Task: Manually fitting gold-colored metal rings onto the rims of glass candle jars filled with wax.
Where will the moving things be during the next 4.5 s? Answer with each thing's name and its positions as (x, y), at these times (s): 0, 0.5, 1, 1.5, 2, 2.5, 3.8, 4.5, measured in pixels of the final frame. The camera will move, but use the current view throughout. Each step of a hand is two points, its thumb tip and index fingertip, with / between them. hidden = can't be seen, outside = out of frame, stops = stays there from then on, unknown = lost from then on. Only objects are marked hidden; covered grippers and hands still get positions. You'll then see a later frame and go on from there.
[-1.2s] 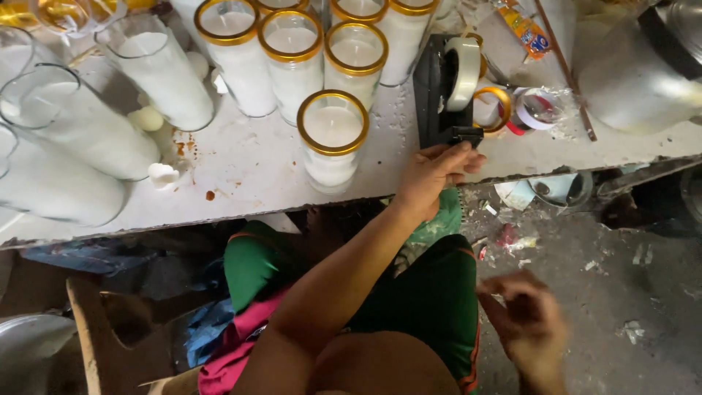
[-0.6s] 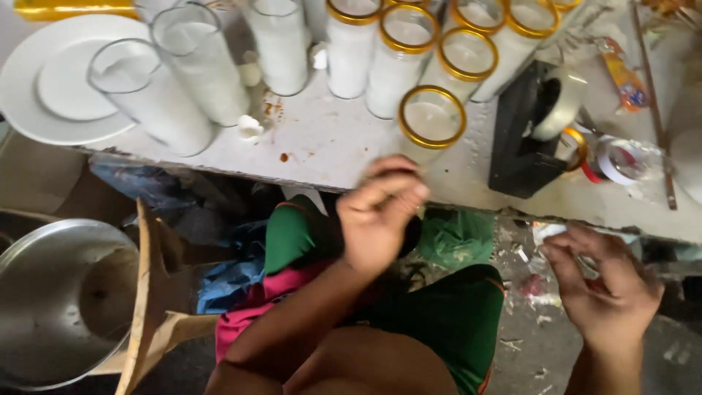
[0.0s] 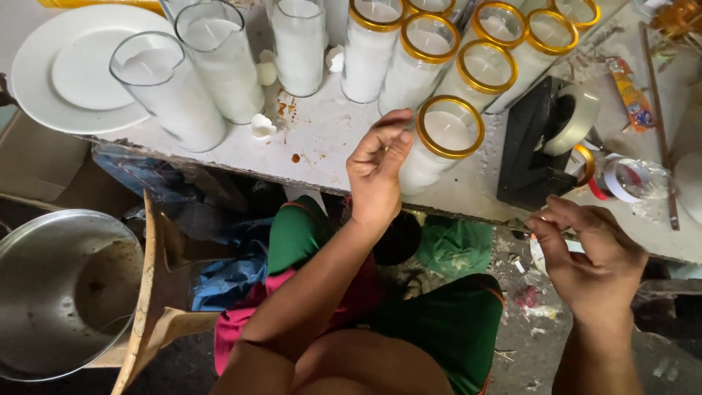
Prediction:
glass candle jar with gold ring: (439, 145) (439, 145) (459, 146) (446, 161) (431, 177) (435, 178) (432, 147) (424, 146)
strip of clear tape: hidden hidden (508, 173) (485, 195) (460, 217) (484, 148) hidden hidden
left hand: (407, 137)/(408, 138) (441, 164)/(418, 95) (481, 169)/(449, 96) (440, 197)/(463, 107) (445, 201)/(480, 140) (444, 204)/(482, 146) (446, 180)/(429, 98) (412, 168)/(399, 103)
right hand: (532, 219)/(551, 205) (523, 231)/(544, 210) (542, 172)/(567, 161) (487, 168)/(496, 146) (482, 216)/(487, 209) (464, 150)/(487, 134) (450, 161)/(474, 113) (468, 178)/(473, 142)

